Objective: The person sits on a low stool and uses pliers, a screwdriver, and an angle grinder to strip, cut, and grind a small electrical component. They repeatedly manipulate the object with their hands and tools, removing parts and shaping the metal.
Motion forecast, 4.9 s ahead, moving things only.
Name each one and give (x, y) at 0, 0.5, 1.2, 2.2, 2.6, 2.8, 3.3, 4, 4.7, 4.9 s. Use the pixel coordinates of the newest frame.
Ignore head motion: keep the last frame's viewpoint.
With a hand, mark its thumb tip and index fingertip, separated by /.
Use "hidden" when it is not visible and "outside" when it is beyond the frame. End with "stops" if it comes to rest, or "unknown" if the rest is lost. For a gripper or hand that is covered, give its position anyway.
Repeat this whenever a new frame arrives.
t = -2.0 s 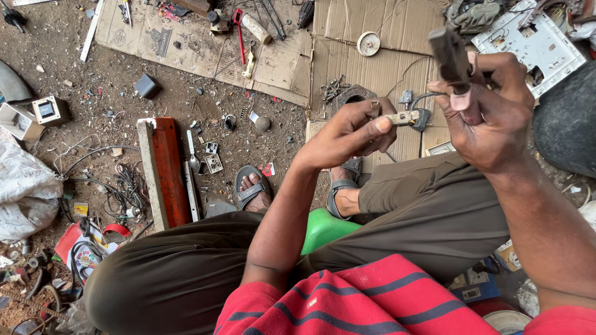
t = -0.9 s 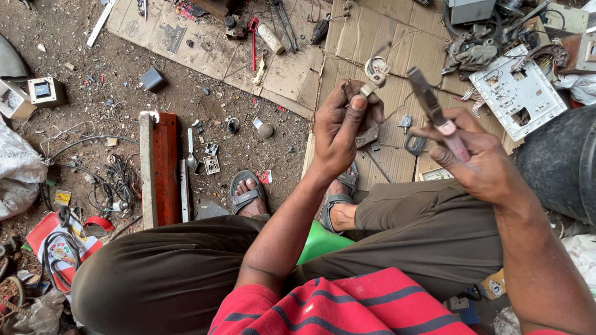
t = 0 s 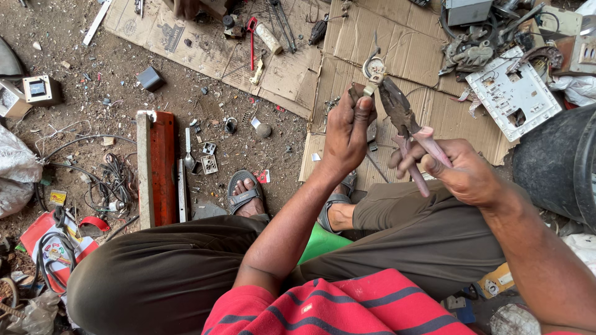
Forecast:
pink-handled pliers: (411, 135) (410, 134) (408, 136) (406, 162) (401, 161) stops
small electrical component with grey wire: (371, 87) (368, 86) (360, 93) (351, 100) (359, 91) (355, 81) (376, 119) (390, 105) (389, 100) (388, 99)
long blue-handled screwdriver: hidden hidden hidden hidden (415, 170) (494, 130) (489, 148) (490, 156) (453, 172) (442, 168)
left hand: (366, 99)/(369, 107) (366, 100)/(364, 108) (363, 107)/(354, 104) (350, 98)/(351, 113) (348, 87)/(351, 104) (337, 73)/(341, 97) (362, 95)/(364, 126) (380, 124)/(378, 120) (395, 127)/(384, 112) (392, 127)/(383, 111)
right hand: (422, 161)/(403, 170) (411, 157)/(408, 172) (411, 153)/(411, 170) (408, 158)/(415, 145) (418, 145)/(423, 136) (463, 123)/(467, 112) (508, 167)/(504, 144) (525, 191)/(516, 166) (462, 195)/(461, 168) (453, 195)/(451, 170)

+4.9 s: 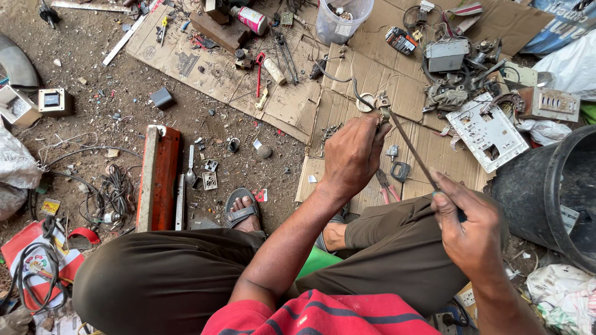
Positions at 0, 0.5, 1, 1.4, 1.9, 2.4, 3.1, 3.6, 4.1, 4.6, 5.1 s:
small electrical component with grey wire: (383, 106) (377, 107) (370, 109) (370, 111) (366, 119) (376, 124) (381, 125) (355, 150) (356, 156) stops
long blue-handled screwdriver: (426, 171) (405, 169) (406, 167) (403, 169) (411, 176) (442, 170) (447, 170) (450, 149) (392, 166) (387, 166) (387, 166)
left hand: (385, 131)/(378, 115) (370, 122)/(376, 133) (359, 116)/(370, 130) (359, 118)/(373, 132) (355, 119)/(361, 138) (359, 114)/(351, 142) (366, 118)/(364, 145) (352, 144)/(358, 152) (347, 156)/(356, 164) (348, 151)/(356, 163) (349, 148)/(357, 162)
right hand: (436, 195)/(434, 174) (410, 195)/(407, 178) (410, 189)/(415, 172) (405, 189)/(408, 171) (418, 194)/(421, 177) (453, 191)/(454, 168) (461, 200)/(459, 172) (463, 162)/(457, 149) (400, 179)/(400, 167) (395, 179)/(393, 168) (395, 177)/(393, 167)

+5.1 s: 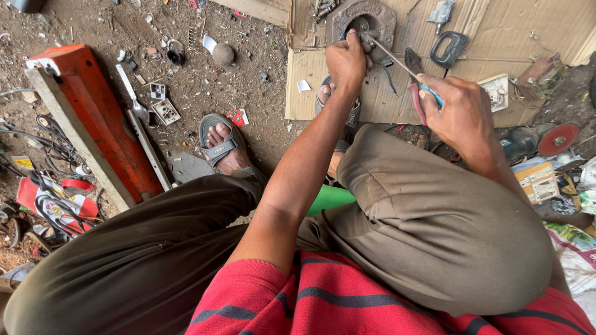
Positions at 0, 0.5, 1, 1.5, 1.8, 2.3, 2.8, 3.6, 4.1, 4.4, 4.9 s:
small electrical component with grey wire: (365, 39) (366, 40) (366, 39) (365, 40) (364, 38) (361, 39) hidden hidden (362, 29) stops
long blue-handled screwdriver: (412, 74) (418, 68) (418, 69) (401, 76) (392, 77) (387, 80) (390, 85) (384, 82) (386, 67) (392, 61) (394, 56)
left hand: (353, 29)/(367, 51) (354, 29)/(365, 52) (354, 31)/(364, 53) (353, 33)/(359, 54) (351, 34)/(352, 53) (352, 35)/(353, 51) (356, 34)/(351, 44) (354, 27)/(348, 36) (351, 23)/(346, 36) (348, 26)/(341, 40) (356, 44)/(359, 29)
right hand: (425, 94)/(422, 75) (429, 83)/(427, 69) (426, 82)/(424, 67) (414, 101)/(407, 79) (402, 110)/(399, 82) (389, 103)/(391, 84) (392, 97)/(397, 87) (389, 99)/(389, 88) (396, 81)/(392, 70) (398, 76)/(401, 64) (406, 57)/(411, 47)

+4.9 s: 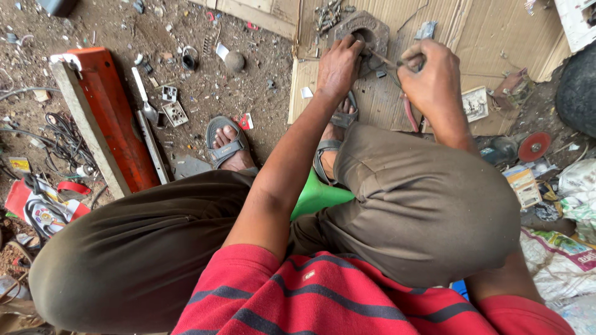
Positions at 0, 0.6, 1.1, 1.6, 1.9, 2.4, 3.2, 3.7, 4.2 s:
small electrical component with grey wire: (362, 47) (362, 49) (455, 51) (490, 247) (485, 235) (497, 247) (416, 186) (403, 216) (392, 218)
long blue-handled screwdriver: (393, 65) (496, 47) outside outside outside outside (500, 211) (524, 220) outside
left hand: (357, 59)/(361, 46) (363, 44)/(362, 36) (428, 59)/(447, 60) (455, 214)/(471, 222) (459, 236)/(466, 190) (464, 256)/(472, 247) (401, 145)/(399, 183) (406, 170)/(378, 200) (397, 196)/(369, 213)
right hand: (404, 66)/(408, 57) (522, 57)/(539, 57) outside (539, 285)/(570, 270) (521, 243)/(536, 224) (571, 264)/(577, 229) (473, 203)/(487, 195) (473, 223)/(475, 208) (483, 214)/(470, 203)

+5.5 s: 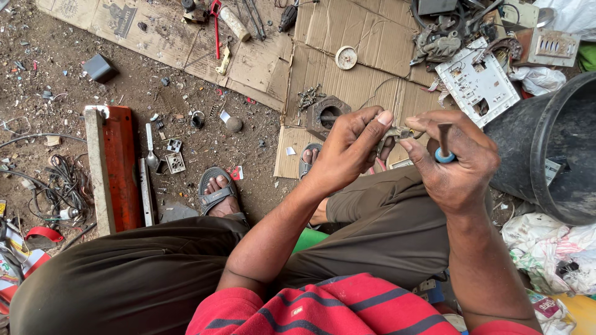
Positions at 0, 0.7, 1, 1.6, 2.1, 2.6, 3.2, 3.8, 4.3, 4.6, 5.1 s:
pink-handled pliers: (378, 162) (378, 162) (378, 162) (378, 162) (378, 162) (378, 162) (383, 129) (490, 114) (417, 216) (408, 224) (404, 201)
small electrical component with grey wire: (399, 133) (412, 124) (408, 118) (409, 121) (393, 106) (353, 87) (362, 92) (390, 95) (389, 121) (402, 128) (411, 139)
long blue-handled screwdriver: (444, 144) (449, 97) (440, 101) (434, 101) (448, 112) hidden hidden hidden hidden hidden hidden
left hand: (386, 117)/(383, 144) (403, 149)/(402, 118) (398, 148)/(399, 100) (409, 146)/(401, 110) (386, 120)/(381, 104) (331, 92)/(348, 92) (339, 97)/(362, 88) (380, 124)/(380, 90) (389, 159)/(381, 122) (411, 166)/(376, 122) (430, 171)/(380, 145)
right hand: (401, 141)/(414, 121) (417, 127)/(419, 114) (411, 130)/(425, 110) (404, 127)/(422, 111) (424, 120)/(445, 104) (442, 122)/(434, 129) (400, 130)/(399, 133) (459, 128)/(461, 123) (434, 161)/(442, 139) (422, 173)/(423, 147) (423, 178)/(428, 143)

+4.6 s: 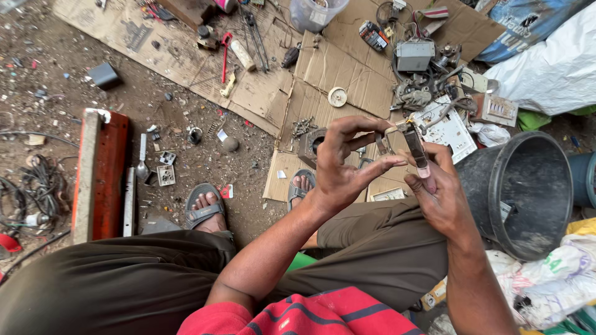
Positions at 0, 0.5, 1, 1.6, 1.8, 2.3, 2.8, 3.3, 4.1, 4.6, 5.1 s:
pink-handled pliers: (421, 163) (409, 149) (402, 155) (412, 143) (412, 145) (416, 146) (412, 146) (420, 144) (480, 146) (469, 154) (495, 149)
small electrical component with grey wire: (393, 130) (403, 135) (409, 135) (395, 127) (395, 126) (391, 124) (383, 128) (385, 138) (405, 171) (420, 188) (428, 200)
left hand: (399, 164)/(372, 123) (416, 167)/(380, 135) (415, 163)/(389, 135) (404, 157)/(387, 125) (401, 155)/(385, 128) (392, 141)/(368, 118) (365, 122)/(381, 141) (356, 124)/(376, 153) (378, 154)/(391, 186) (397, 171)/(403, 198) (405, 180)/(407, 207)
right hand: (404, 177)/(404, 156) (404, 182)/(408, 154) (402, 182)/(403, 166) (401, 175)/(403, 164) (395, 176)/(398, 161) (399, 170)/(410, 166) (404, 169)/(410, 159) (421, 163)/(424, 155) (437, 173)/(464, 156) (443, 153)/(454, 155) (470, 154)/(496, 138)

